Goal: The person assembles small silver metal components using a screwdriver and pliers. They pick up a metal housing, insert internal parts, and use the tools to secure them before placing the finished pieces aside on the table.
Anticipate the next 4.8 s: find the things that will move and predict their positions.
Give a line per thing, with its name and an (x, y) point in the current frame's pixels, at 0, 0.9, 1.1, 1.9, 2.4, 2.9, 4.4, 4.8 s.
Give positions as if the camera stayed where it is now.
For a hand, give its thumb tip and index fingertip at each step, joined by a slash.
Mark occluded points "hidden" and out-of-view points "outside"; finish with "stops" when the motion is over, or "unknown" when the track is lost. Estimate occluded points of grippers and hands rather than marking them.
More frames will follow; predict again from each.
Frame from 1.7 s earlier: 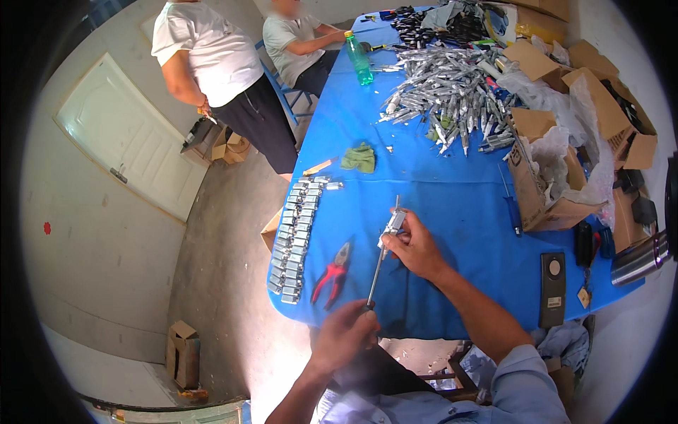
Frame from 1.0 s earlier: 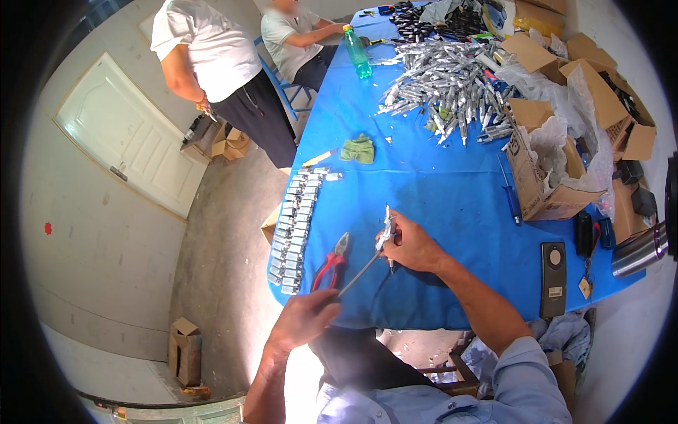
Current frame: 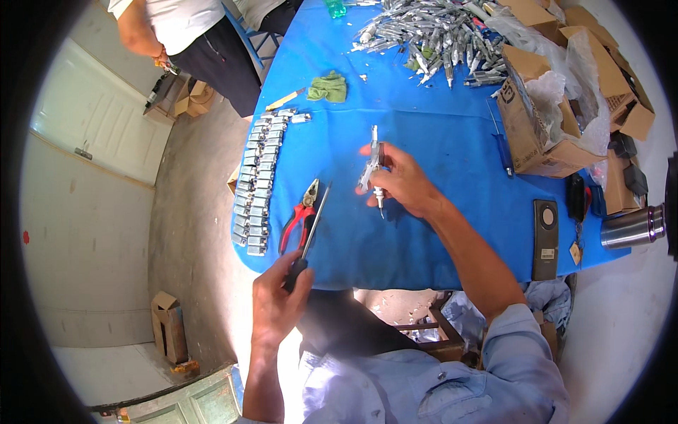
green-handled screwdriver: (305, 251) hidden hidden (341, 216) stops
silver cylindrical metal component: (376, 170) (363, 172) (361, 171) (359, 175) (354, 177) (351, 178) (368, 169) (373, 179)
thin silver casing strip: (366, 177) (355, 174) (353, 174) (339, 166) (331, 167) (328, 170) (312, 204) (311, 217)
left hand: (310, 273)/(302, 256) (362, 188)/(357, 178) (356, 184)/(354, 177) (350, 174)/(335, 166) (337, 175)/(337, 176) (330, 176)/(336, 178) (300, 191)/(306, 179) (299, 203)/(308, 193)
right hand: (366, 175)/(360, 154) (365, 174)/(347, 168) (362, 173)/(346, 168) (354, 184)/(349, 175) (351, 182)/(353, 189) (357, 178)/(356, 200) (375, 156)/(359, 180) (374, 165)/(352, 172)

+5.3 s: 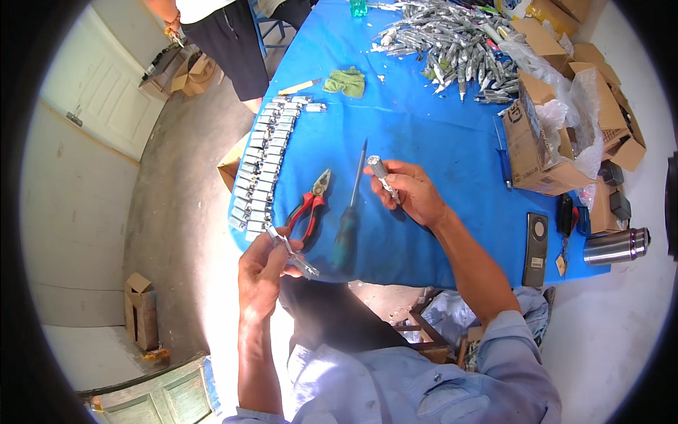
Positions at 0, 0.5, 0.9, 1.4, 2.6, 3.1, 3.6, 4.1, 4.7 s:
silver cylindrical metal component: (383, 178) (383, 206) (411, 270) (561, 301) (415, 314) (371, 319) (354, 318) (339, 328) (342, 331)
thin silver casing strip: (291, 252) (282, 281) (282, 289) (303, 277) hidden hidden hidden hidden hidden
left hand: (281, 244)/(287, 230) (264, 266)/(279, 258) (267, 277)/(282, 265) (292, 267)/(301, 252) (387, 339)/(387, 317) (361, 333)/(359, 320) (333, 334)/(329, 323) (327, 334)/(327, 327) (321, 330)/(319, 327)
right hand: (387, 176)/(367, 172) (392, 221)/(376, 209) (412, 288)/(402, 261) (550, 310)/(563, 288) (413, 322)/(414, 303) (378, 324)/(372, 302) (351, 328)/(343, 306) (342, 338)/(329, 316) (348, 339)/(335, 318)

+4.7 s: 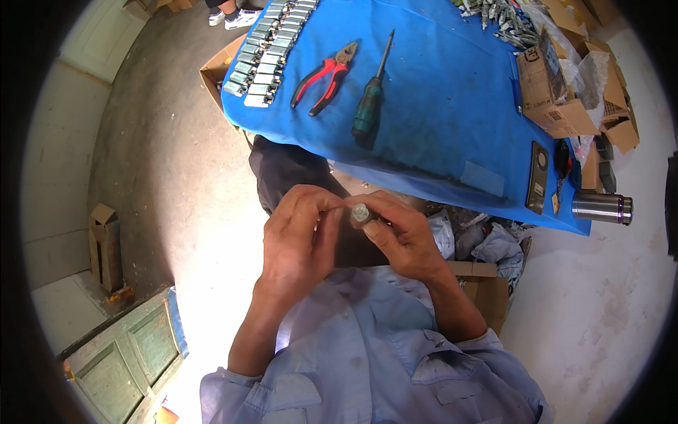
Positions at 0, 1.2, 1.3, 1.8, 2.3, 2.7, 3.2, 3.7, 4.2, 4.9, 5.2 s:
silver cylindrical metal component: (361, 214) (358, 224) (358, 224) (357, 226) (357, 220) (351, 224) (340, 229) (350, 224) (338, 226) (332, 234) (331, 233)
left hand: (334, 213)/(336, 205) (341, 229)/(346, 220) (341, 226)/(346, 220) (340, 227)/(342, 222) (340, 231)/(345, 218) (335, 227)/(339, 214) (321, 228)/(323, 222) (329, 238)/(321, 227) (316, 237)/(326, 222) (310, 242)/(322, 225) (315, 240)/(317, 225)
right hand: (366, 226)/(351, 200) (364, 236)/(349, 216) (365, 237)/(349, 216) (364, 237)/(348, 216) (366, 229)/(350, 219) (357, 237)/(346, 221) (347, 243)/(335, 220) (344, 237)/(337, 209) (342, 234)/(324, 224) (335, 240)/(321, 235) (332, 242)/(321, 229)

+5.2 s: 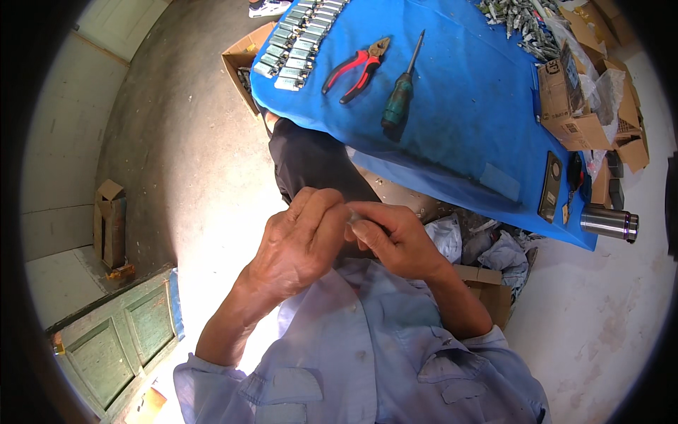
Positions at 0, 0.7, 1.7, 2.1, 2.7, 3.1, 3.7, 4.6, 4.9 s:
silver cylindrical metal component: (354, 219) (370, 210) (374, 221) (364, 238) (359, 264) (354, 247) (346, 221) (342, 202) (361, 206)
left hand: (337, 225)/(342, 209) (258, 192)/(263, 188) (297, 222)/(300, 213) (343, 243)/(354, 236) (342, 266)/(341, 248) (337, 256)/(342, 245) (336, 230)/(341, 213) (336, 212)/(336, 195) (358, 217)/(352, 195)
right hand: (354, 228)/(343, 215) (362, 226)/(355, 199) (372, 227)/(352, 193) (366, 244)/(345, 216) (370, 281)/(350, 234) (353, 267)/(333, 224) (353, 237)/(336, 206) (343, 216)/(337, 195) (362, 205)/(351, 188)

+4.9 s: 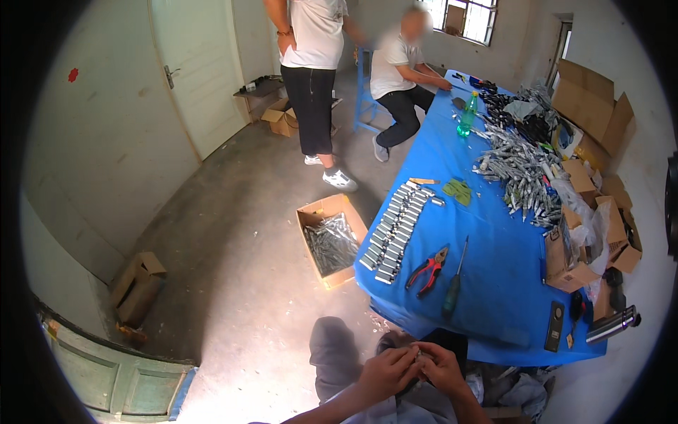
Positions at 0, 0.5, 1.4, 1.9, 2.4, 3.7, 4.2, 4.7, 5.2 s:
silver cylindrical metal component: (420, 358) (427, 351) hidden hidden hidden hidden (441, 355) (445, 349) (446, 351)
left hand: (418, 365)/(416, 351) (365, 315)/(410, 284) (430, 354)/(435, 342) (428, 354)/(436, 345) (436, 360)/(446, 351) (432, 354)/(436, 345) (431, 359)/(441, 351) (426, 358)/(432, 347) (434, 355)/(441, 343)
right hand: (419, 358)/(412, 347) (430, 352)/(421, 342) (431, 354)/(424, 342) (431, 356)/(423, 344) (432, 357)/(423, 345) (434, 359)/(427, 340) (437, 360)/(428, 341) (444, 358)/(442, 340) (438, 359)/(439, 340)

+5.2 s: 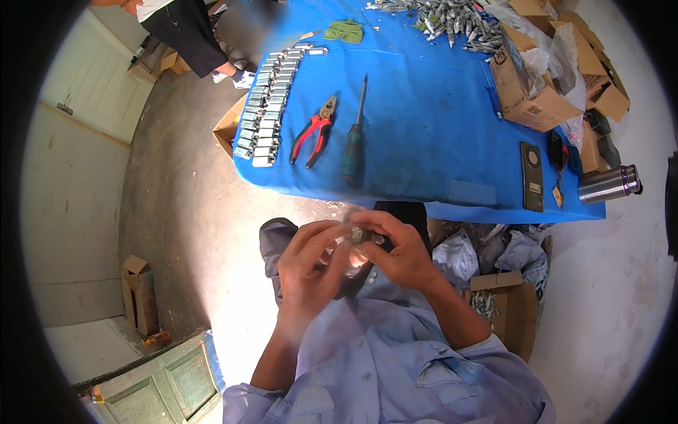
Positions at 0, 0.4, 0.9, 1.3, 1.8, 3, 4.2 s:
silver cylindrical metal component: (363, 235) (353, 238) (351, 240) (356, 239) (350, 239) (350, 251) (387, 223)
left hand: (345, 246)/(346, 228) (339, 243)/(341, 235) (333, 245)/(332, 241) (332, 244)/(332, 238) (335, 245)/(336, 238) (334, 251)/(333, 250) (272, 236)/(269, 228)
right hand: (360, 248)/(354, 221) (356, 249)/(348, 225) (354, 251)/(347, 231) (359, 248)/(351, 227) (353, 250)/(346, 227) (354, 258)/(347, 245) (381, 231)/(386, 212)

